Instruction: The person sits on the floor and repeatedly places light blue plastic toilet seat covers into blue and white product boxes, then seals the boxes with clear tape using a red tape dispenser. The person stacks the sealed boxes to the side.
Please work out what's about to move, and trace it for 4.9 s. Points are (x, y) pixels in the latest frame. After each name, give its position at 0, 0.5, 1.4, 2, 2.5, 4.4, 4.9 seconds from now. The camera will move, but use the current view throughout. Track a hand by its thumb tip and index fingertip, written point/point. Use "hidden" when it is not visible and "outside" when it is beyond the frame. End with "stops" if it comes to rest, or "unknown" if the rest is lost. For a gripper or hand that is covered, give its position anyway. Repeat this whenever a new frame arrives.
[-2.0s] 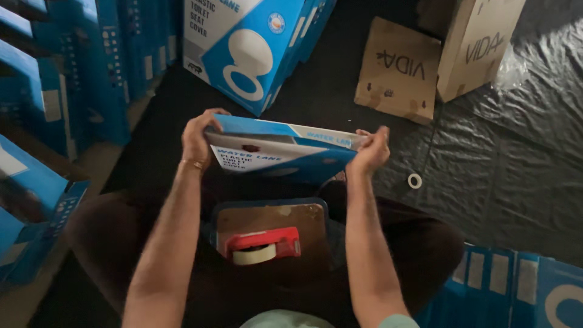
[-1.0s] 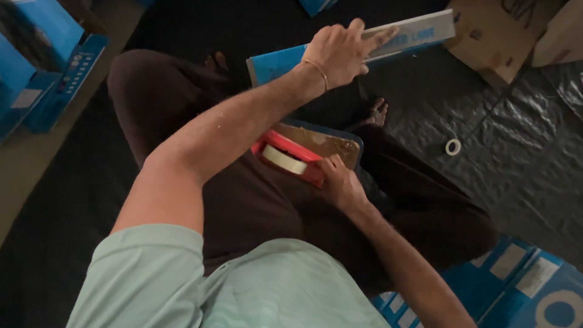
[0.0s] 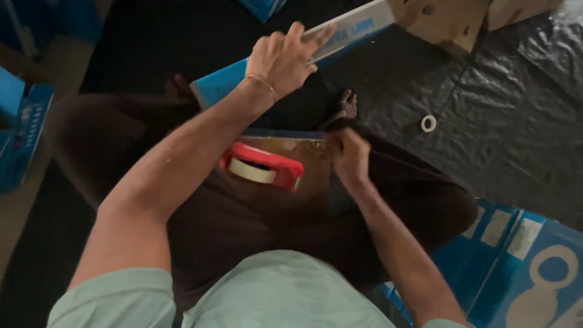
blue and white toilet seat box: (293, 53) (294, 60) (264, 43) (272, 39) (280, 34) outside (550, 327)
left hand: (312, 67)/(330, 24) (308, 64)/(342, 33) (243, 76)/(233, 20) (249, 77)/(239, 36) (270, 77)/(242, 54) unknown
right hand: (335, 138)/(331, 133) (342, 42)/(333, 54) (302, 183)/(307, 181) (303, 123)/(308, 126) (269, 58)/(269, 63) outside outside

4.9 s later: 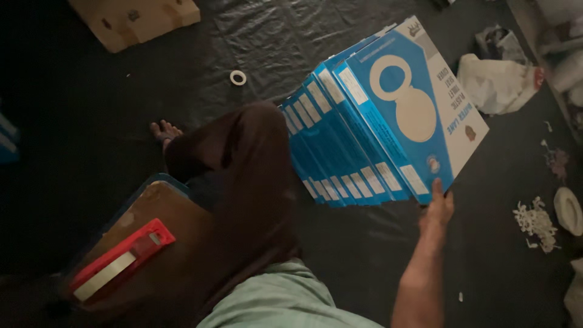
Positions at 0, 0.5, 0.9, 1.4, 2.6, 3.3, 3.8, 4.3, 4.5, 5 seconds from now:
blue and white toilet seat box: (414, 108) (412, 106) (408, 105) hidden (349, 102) stops
right hand: (438, 180)/(444, 182) (429, 178)/(439, 180) (430, 158)/(453, 165) outside (102, 78)/(123, 73) (89, 74)/(96, 56) (111, 34)/(114, 70) (96, 103)/(119, 110) (116, 160)/(123, 155) (171, 227)/(167, 225)

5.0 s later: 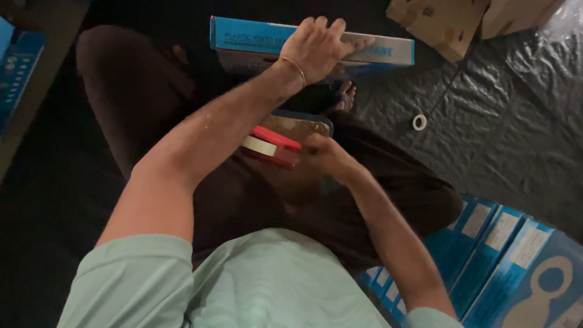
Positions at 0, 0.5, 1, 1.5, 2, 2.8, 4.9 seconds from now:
blue and white toilet seat box: (312, 47) (316, 52) (305, 57) (297, 33) (301, 35) (295, 22) outside
left hand: (340, 62)/(371, 36) (333, 58)/(366, 39) (327, 73)/(368, 52) (275, 49)/outside (260, 70)/(262, 2) (269, 63)/(267, 16) unknown
right hand: (300, 161)/(297, 155) (337, 106)/(339, 109) (348, 66)/(348, 70) (283, 152)/(275, 144) (298, 164)/(300, 163) (282, 48)/(277, 53) outside

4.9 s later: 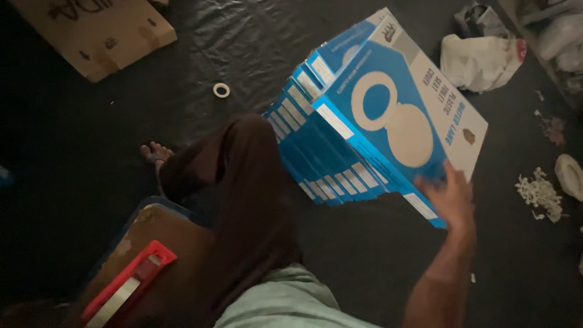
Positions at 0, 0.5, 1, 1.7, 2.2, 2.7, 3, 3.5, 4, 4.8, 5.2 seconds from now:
blue and white toilet seat box: (405, 118) (397, 94) (397, 92) hidden hidden (318, 74) stops
right hand: (416, 182)/(445, 163) (403, 169)/(442, 156) (396, 143)/(429, 134) outside outside (67, 188)/(60, 162) (63, 210)/(83, 184) (57, 114)/(82, 103) (56, 113)/(71, 100) (47, 121)/(67, 128) (145, 259)/(137, 261)

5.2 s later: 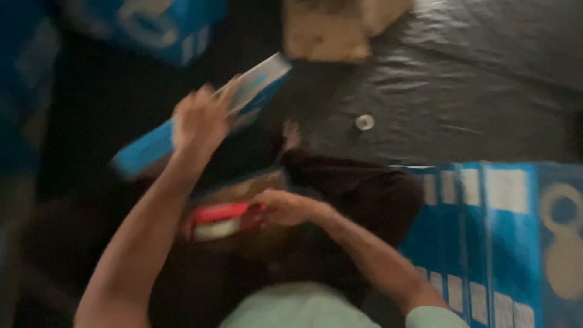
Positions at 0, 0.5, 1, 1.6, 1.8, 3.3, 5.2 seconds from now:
blue and white toilet seat box: (205, 118) (211, 118) (215, 118) (214, 120) (195, 123) (190, 105) outside
red tape dispenser: (226, 221) (233, 221) (235, 214) stops
right hand: (256, 215)/(249, 210) (274, 221)/(269, 217) (279, 179)/(279, 178) (252, 108)/(249, 111) (241, 142)/(245, 140) (186, 119)/(193, 126) outside

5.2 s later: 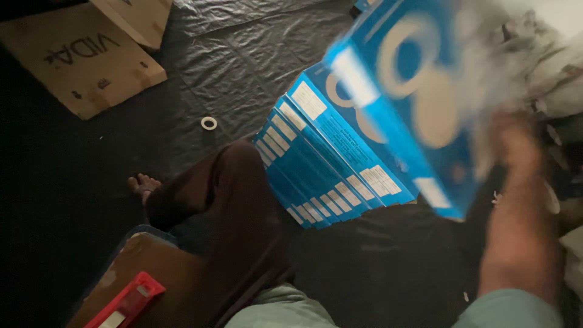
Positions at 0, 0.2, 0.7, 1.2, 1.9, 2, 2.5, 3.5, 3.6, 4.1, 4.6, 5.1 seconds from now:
blue and white toilet seat box: (351, 132) (351, 132) (351, 132) (351, 132) (343, 145) (343, 150) (339, 149) hidden hidden hidden hidden hidden
blue and white toilet seat box: (428, 100) (386, 123) (388, 113) (394, 111) (387, 116) (386, 118) (388, 116) hidden hidden hidden hidden hidden
blue stool with brown top: (141, 282) (141, 282) (141, 282) (141, 282) (141, 282) (141, 282) (141, 282) (114, 285) (80, 271) (26, 246) (33, 247) outside
right hand: (485, 116)/(505, 102) (429, 143)/(444, 139) (363, 146)/(378, 109) (443, 172)/(451, 172) (417, 207)/(407, 190) (411, 206)/(405, 193) (378, 205)/(386, 204) outside outside outside outside outside

